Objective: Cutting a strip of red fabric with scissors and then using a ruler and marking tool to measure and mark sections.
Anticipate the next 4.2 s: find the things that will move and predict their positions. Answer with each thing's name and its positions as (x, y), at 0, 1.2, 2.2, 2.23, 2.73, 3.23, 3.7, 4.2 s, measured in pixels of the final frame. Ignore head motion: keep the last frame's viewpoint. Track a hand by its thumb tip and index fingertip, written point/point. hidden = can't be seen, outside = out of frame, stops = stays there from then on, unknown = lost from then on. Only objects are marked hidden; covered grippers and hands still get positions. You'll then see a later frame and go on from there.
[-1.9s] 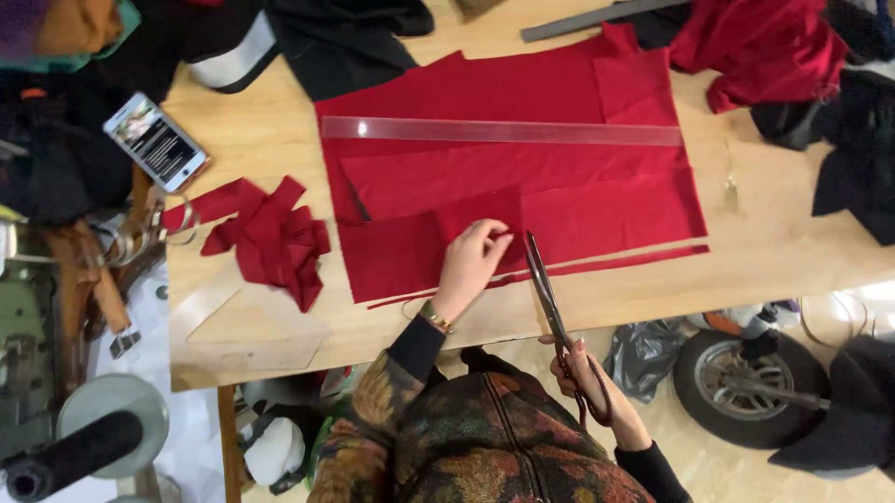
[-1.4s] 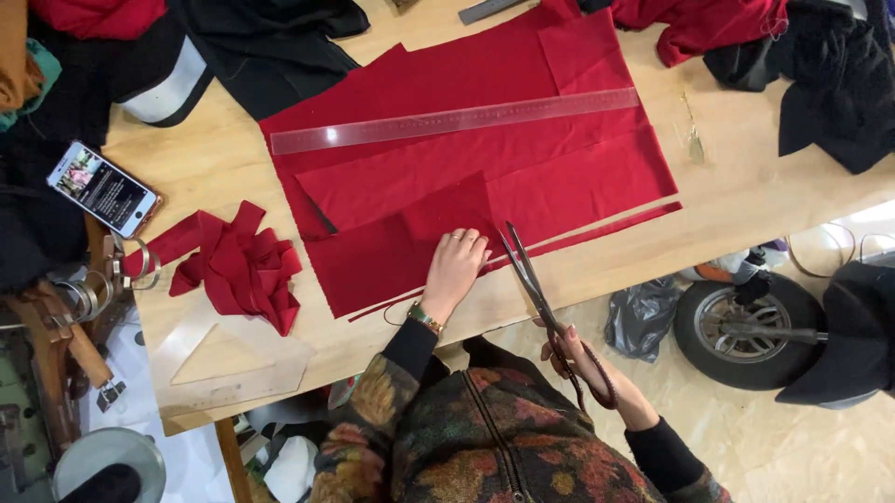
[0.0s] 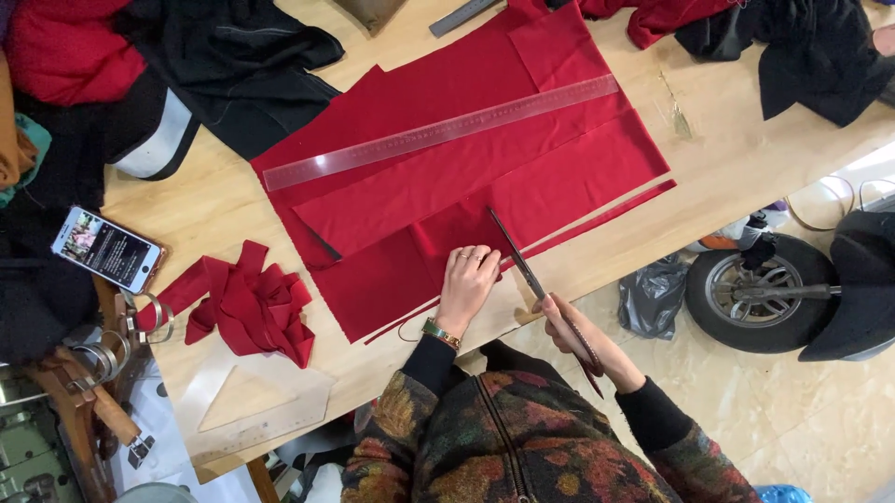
large tailor's scissors: (545, 298) (551, 260) (683, 133) stops
wide red fabric band: (492, 231) (497, 222) (538, 197) (536, 196) (498, 216) (434, 222) (359, 161) (189, 196)
left hand: (496, 258)/(497, 253) (498, 259)/(493, 248) (453, 243)/(422, 216) (451, 242)/(418, 216) (414, 233)/(373, 210) (405, 199)/(355, 163) (320, 129)/(256, 76) (105, 151)/(26, 143)
right hand: (544, 290)/(541, 317) (556, 260)/(539, 278) (670, 150)/(691, 124) (653, 155)/(670, 129) (503, 267)/(492, 239) (552, 228)/(554, 214) (542, 232)/(543, 205) (494, 258)/(490, 257)

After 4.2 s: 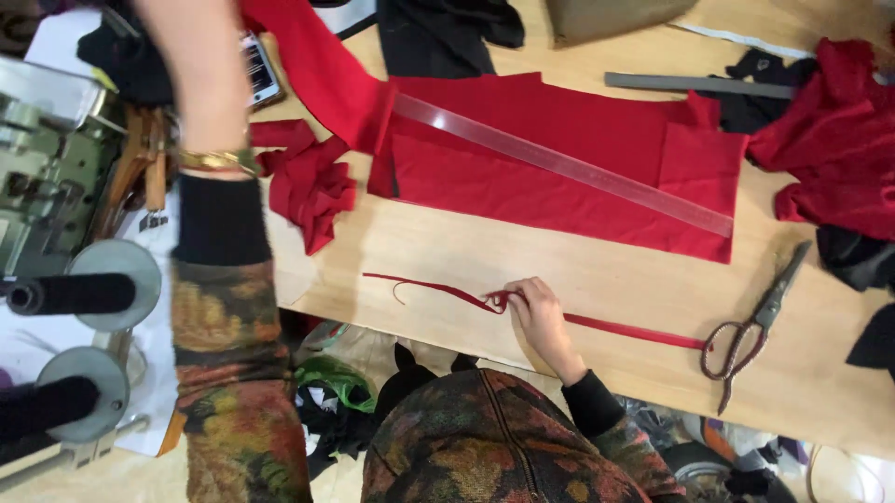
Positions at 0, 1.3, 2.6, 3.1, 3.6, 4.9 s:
large tailor's scissors: (757, 324) (757, 324) (761, 319) (792, 312) (809, 298) (809, 298)
long clear ruler: (562, 166) (562, 166) (562, 166) (562, 166) (561, 161) (784, 216)
wide red fabric band: (322, 70) (346, 134) (346, 134) (328, 118) (321, 109) (322, 105)
thin red fabric strip: (531, 305) (339, 290) hidden hidden hidden hidden
bunch of red fabric strips: (308, 186) (308, 186) (308, 186) (300, 187) (294, 179) (289, 191)
left hand: outside (332, 318)/(320, 293) (452, 280)/(447, 251) (374, 174)/(356, 156) (366, 171)/(350, 151) (363, 170)/(351, 151)
right hand: (510, 295)/(506, 292) (488, 267)/(483, 262) (712, 325)/(739, 319) (770, 309)/(807, 303) (631, 206)/(650, 182) (710, 238)/(727, 230)

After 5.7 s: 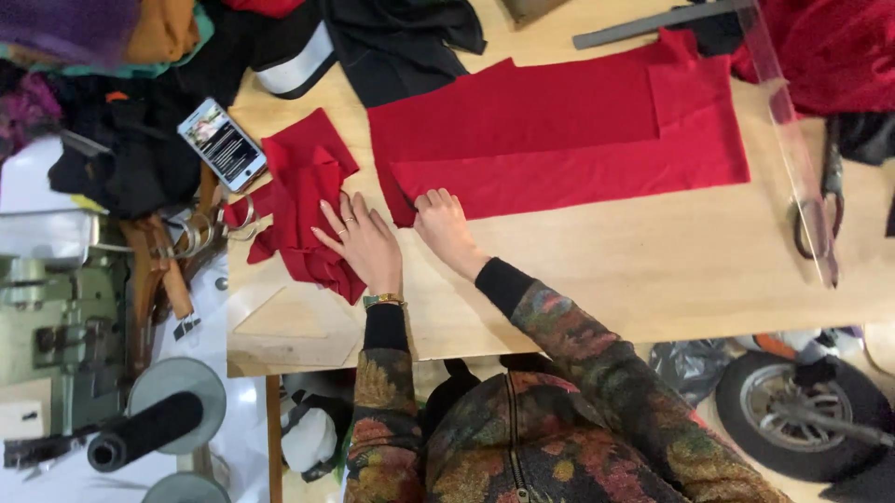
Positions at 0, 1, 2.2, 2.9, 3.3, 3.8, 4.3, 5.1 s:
large red fabric piece: (557, 133) (616, 128) (522, 175) (463, 212) (421, 210) (422, 204) (461, 199) (436, 207)
left hand: (372, 212)/(356, 193) (504, 164)/(502, 163) (505, 230)/(498, 198) (528, 264)/(526, 237) (450, 240)/(446, 214) (514, 254)/(492, 221) (612, 281)/(601, 237) (670, 301)/(673, 257)
right hand: (423, 216)/(423, 209) (582, 173)/(581, 165) outside (845, 272)/(864, 256) (800, 276)/(788, 258) (766, 271)/(768, 259) (801, 264)/(801, 269) (722, 240)/(727, 228)

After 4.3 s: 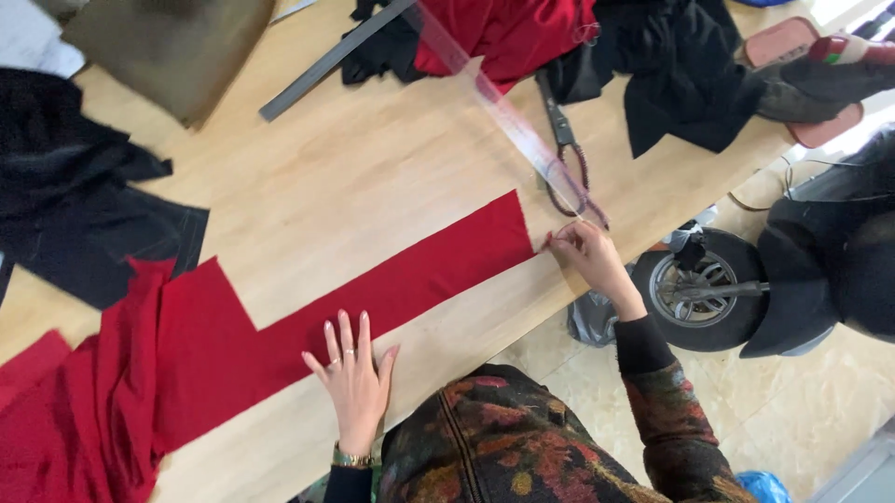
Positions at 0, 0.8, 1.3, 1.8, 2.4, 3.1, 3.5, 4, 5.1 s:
long clear ruler: (496, 101) (496, 101) (496, 101) (496, 101) (496, 101) (496, 101) (496, 101) (496, 101) (466, 120)
large red fabric piece: (189, 363) (311, 340) stops
left hand: (397, 349)/(364, 313) (460, 336)/(440, 296) (304, 392)/(256, 386) (325, 384)/(277, 374) (479, 239)/(447, 209) (491, 152)/(454, 133) (495, 147)/(459, 126) (493, 141)/(459, 120) (492, 138)/(479, 134)
right hand: (555, 241)/(557, 246) (480, 253)/(481, 238) (522, 233)/(524, 220) (523, 230)/(524, 220) (586, 34)/(584, 24) outside outside outside outside

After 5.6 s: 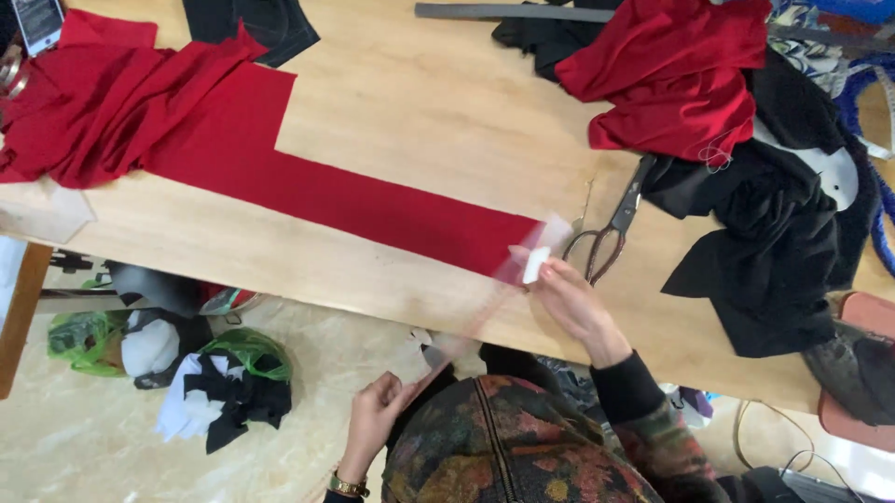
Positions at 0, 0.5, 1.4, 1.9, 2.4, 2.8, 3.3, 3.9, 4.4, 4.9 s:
long clear ruler: (447, 349) (421, 400) (433, 432) stops
white tailor's chalk: (536, 264) (482, 291) (545, 247) (547, 250) (548, 252) (547, 251) (547, 252) (550, 255) (521, 245) (500, 237)
left hand: (416, 388)/(399, 400) (459, 347)/(454, 313) (470, 344)/(471, 319) (468, 342)/(472, 314) (468, 346)/(467, 321) (467, 346)/(468, 321) (464, 342)/(467, 315) (464, 337)/(468, 310) stops
right hand: (541, 263)/(532, 263) (487, 291)/(479, 293) (550, 246)/(546, 250) (551, 246)/(548, 249) (552, 245)/(549, 249) (550, 245)/(546, 250) (548, 245)/(544, 249) (548, 245)/(546, 249) (517, 248)/(518, 234) (496, 240)/(488, 228)

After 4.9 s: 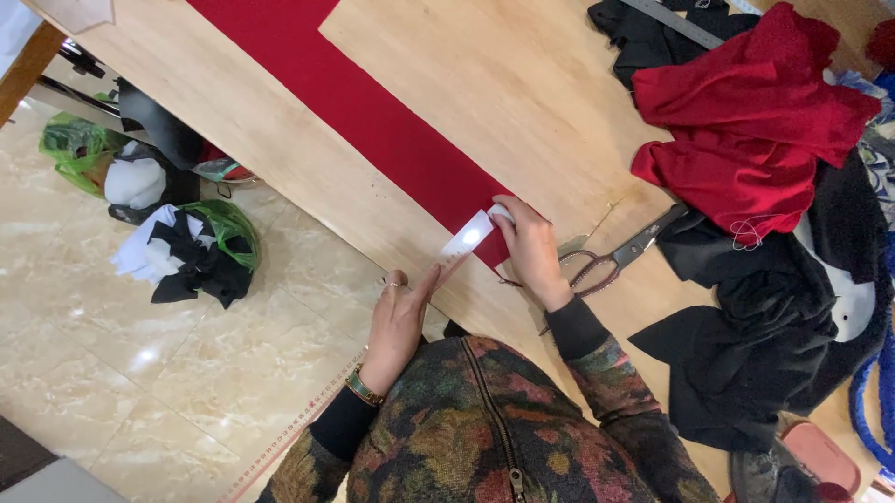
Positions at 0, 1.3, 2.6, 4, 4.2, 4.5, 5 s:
long clear ruler: (350, 363) (168, 238) (121, 178) (145, 179) (165, 167) (161, 173) (165, 176)
white tailor's chalk: (501, 214) (417, 180) (304, 122) (375, 144) stops
left hand: (428, 294)/(437, 272) (240, 149)/(244, 125) (214, 113)/(223, 89) (232, 110)/(242, 85) (244, 109)/(253, 83) (250, 111)/(260, 88) (256, 111)/(265, 89)
right hand: (495, 215)/(493, 199) (412, 182)/(414, 179) (300, 125)/(301, 120) (375, 139)/(381, 141) stops

